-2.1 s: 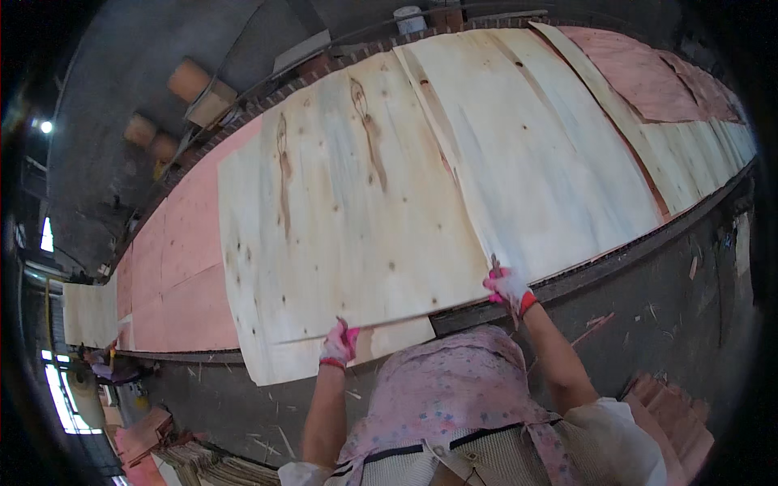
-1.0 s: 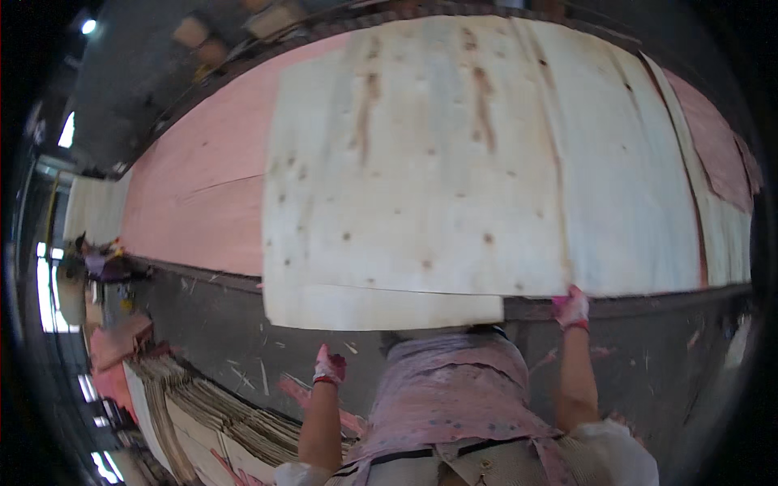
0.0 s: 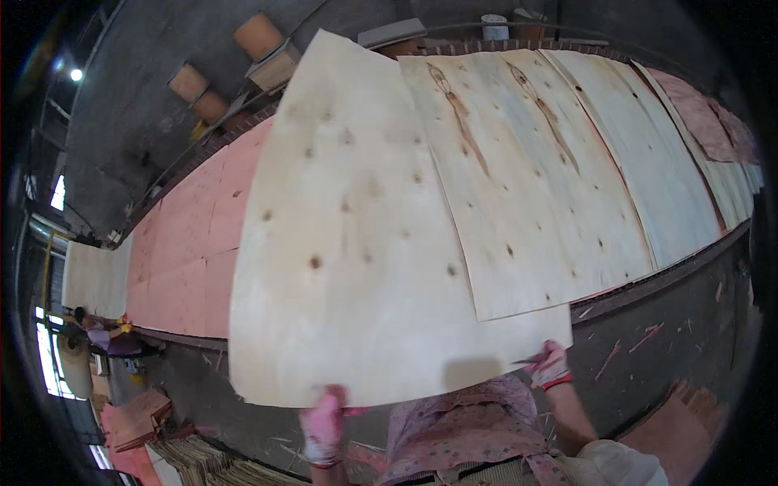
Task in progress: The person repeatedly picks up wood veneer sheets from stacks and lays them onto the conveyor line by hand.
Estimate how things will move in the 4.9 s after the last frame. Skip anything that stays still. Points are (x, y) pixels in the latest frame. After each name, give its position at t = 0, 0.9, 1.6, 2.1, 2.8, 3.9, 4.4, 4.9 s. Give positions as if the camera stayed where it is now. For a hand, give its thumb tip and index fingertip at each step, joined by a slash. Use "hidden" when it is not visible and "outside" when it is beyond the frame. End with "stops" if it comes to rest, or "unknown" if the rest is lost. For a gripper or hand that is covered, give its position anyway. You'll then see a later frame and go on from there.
cream veneer sheet with many small knots: (359, 237) (312, 229) (326, 225) (338, 225) (330, 217) hidden hidden hidden
narrow flat veneer knife: (532, 361) (391, 364) (381, 341) (408, 341) (385, 319) (483, 449) (538, 464) outside
left hand: (327, 388)/(334, 379) (241, 332)/(250, 329) (244, 315)/(254, 319) (261, 318)/(270, 325) (290, 333)/(295, 334) (458, 342)/(452, 337) (534, 339)/(528, 332) (639, 401)/(635, 397)
right hand: (550, 341)/(541, 340) (402, 333)/(399, 324) (409, 313)/(405, 308) (419, 325)/(419, 329) (384, 324)/(397, 316) (474, 447)/(480, 446) (531, 461)/(530, 462) outside

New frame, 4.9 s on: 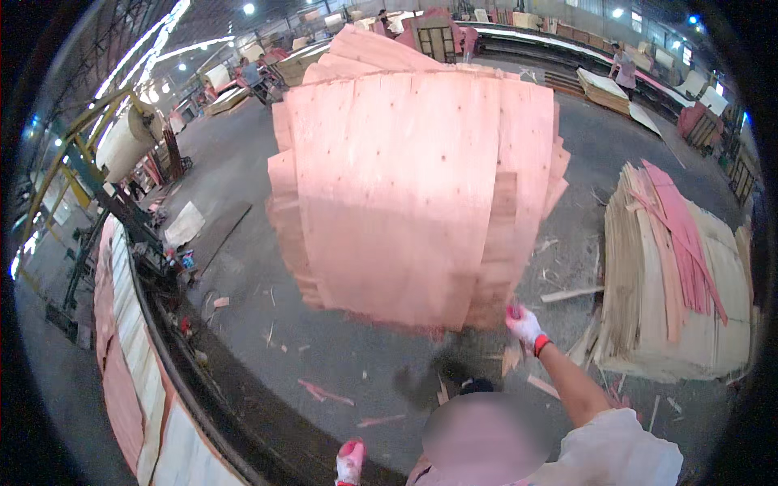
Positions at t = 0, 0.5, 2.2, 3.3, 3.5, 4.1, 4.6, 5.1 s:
light pink veneer sheet with small knots: (395, 194) (410, 177) hidden outside (150, 483) (146, 478) outside outside
narrow flat veneer knife: (513, 311) (500, 240) (47, 367) (176, 458) (168, 457) (164, 445) (182, 438) (190, 435)
left hand: (363, 444)/(365, 445) (417, 359)/(411, 354) unknown
right hand: (510, 317)/(512, 310) (483, 243)/(489, 236) unknown

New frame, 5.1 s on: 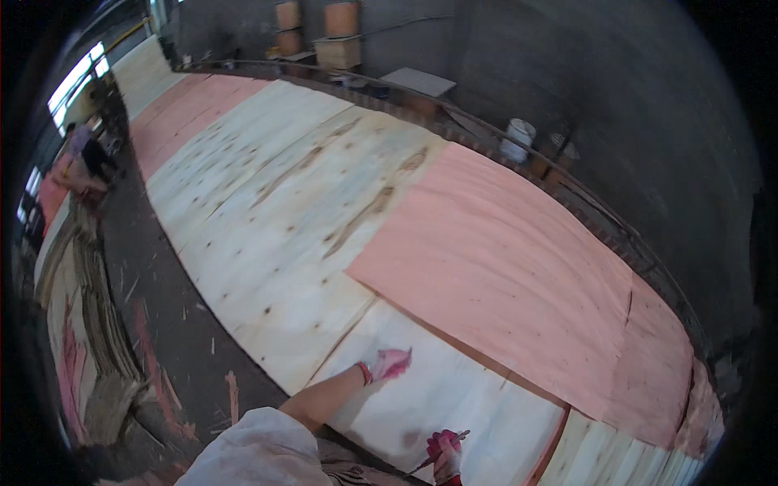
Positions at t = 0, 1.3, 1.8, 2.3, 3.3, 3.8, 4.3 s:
darker pink streaked veneer sheet: hidden outside outside outside (39, 319) (74, 183) (165, 147)
narrow flat veneer knife: (438, 453) (342, 485) hidden hidden (148, 334) (145, 293) (165, 292)
left hand: (406, 352)/(407, 364) outside unknown
right hand: (444, 436)/(445, 433) (325, 480)/(327, 481) (268, 476)/(273, 480) (277, 434)/(282, 438) (140, 326)/(146, 328) (147, 274)/(145, 272) (179, 283)/(182, 278)

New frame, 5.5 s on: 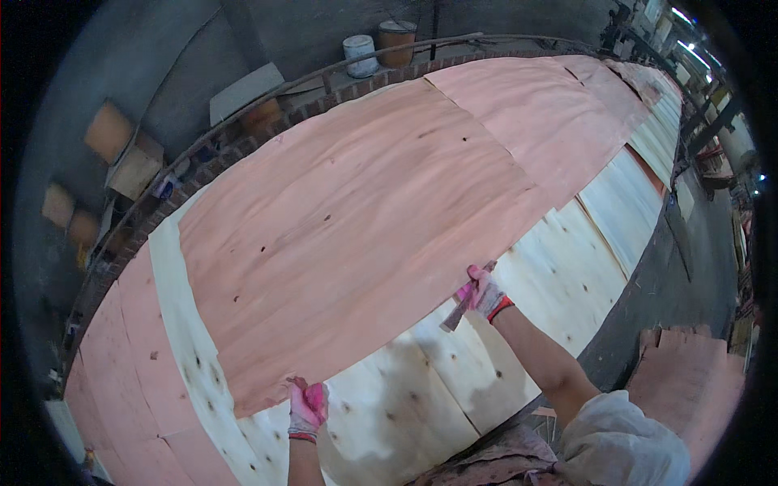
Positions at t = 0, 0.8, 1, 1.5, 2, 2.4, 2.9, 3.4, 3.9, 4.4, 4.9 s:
darker pink streaked veneer sheet: (346, 231) (362, 225) (367, 224) (363, 224) (338, 225) (311, 258) stops
narrow flat veneer knife: (468, 299) (462, 294) (462, 293) (450, 292) (469, 291) (489, 393) outside hidden hidden hidden hidden
left hand: (289, 383)/(304, 386) (292, 363)/(296, 363) (293, 363)/(296, 363) (290, 362)/(298, 360) outside outside outside outside outside outside unknown
right hand: (470, 267)/(465, 269) (456, 270)/(455, 267) (459, 268)/(456, 267) (454, 265)/(452, 263) (465, 259)/(460, 270) (472, 354)/(479, 370) outside (389, 464)/(395, 463) outside outside outside

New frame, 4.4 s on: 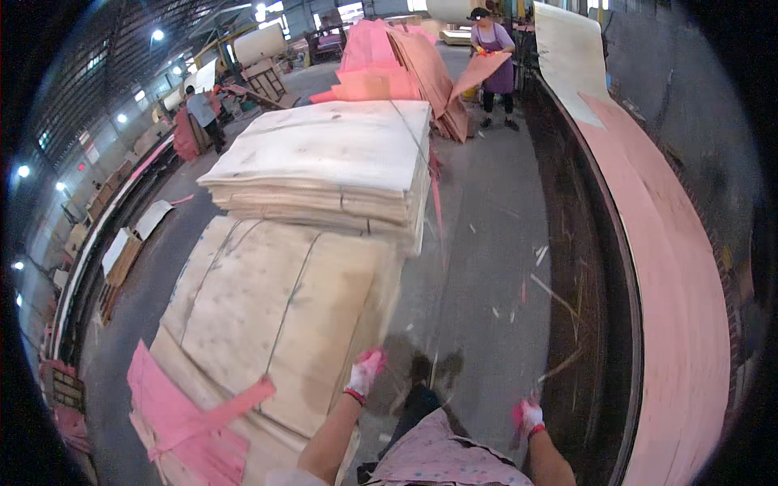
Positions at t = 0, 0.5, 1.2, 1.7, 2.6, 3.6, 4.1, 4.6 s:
cream veneer sheet with grey-blue streaks: (322, 148) (329, 145) (333, 144) (340, 143) (332, 141) (399, 176) (454, 185) (566, 86)
left hand: (375, 356)/(377, 354) (379, 189)/(391, 197) (381, 190)/(387, 202) (370, 167)/(389, 180) (384, 179)/(389, 185) (296, 231)/(317, 230) (343, 134)/(365, 129) (648, 121)/(643, 116)
right hand: (521, 399)/(520, 405) (543, 404)/(534, 411) (541, 374)/(532, 380) (540, 393)/(530, 401) (549, 378)/(543, 386) (525, 245)/(519, 249) (553, 281)/(561, 275) (568, 304)/(566, 297)

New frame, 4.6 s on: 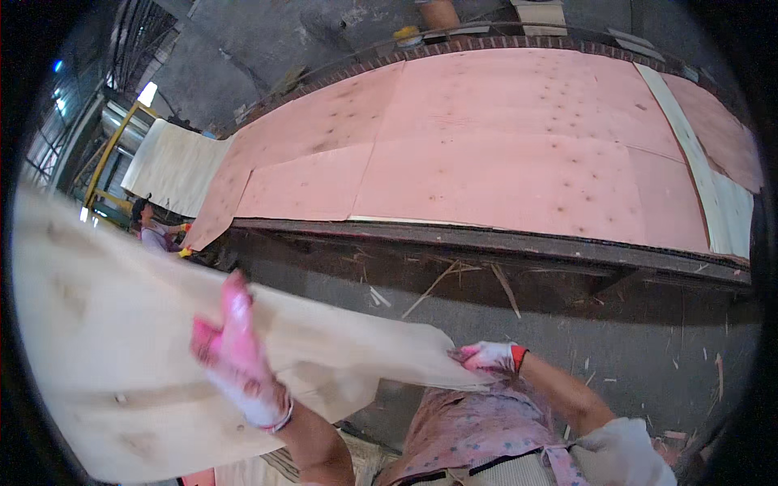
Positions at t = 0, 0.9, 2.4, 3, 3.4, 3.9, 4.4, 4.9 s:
cream veneer sheet with grey-blue streaks: (194, 358) (405, 185) (634, 155) (645, 145) (642, 151) (625, 147) (609, 127) (609, 127)
cream veneer sheet with grey-blue streaks: hidden hidden (463, 154) (463, 154) (463, 154) (463, 154) (435, 158) (413, 150)
narrow flat veneer knife: hidden hidden hidden (667, 240) (662, 246) (645, 253) (630, 252) (611, 216)
left hand: (231, 308)/(224, 281) (394, 279)/(405, 292) (526, 226)/(536, 246) (612, 194)/(611, 212) (606, 207)/(610, 218) (550, 245)/(549, 251) (459, 300)/(458, 309) (409, 280)/(427, 282)
right hand: (465, 369)/(453, 357) (491, 288)/(513, 279) (714, 271)/(707, 253) (668, 226)/(668, 228) (664, 232)/(665, 237) (652, 238)/(649, 242) (623, 236)/(622, 237) (484, 246)/(486, 248)

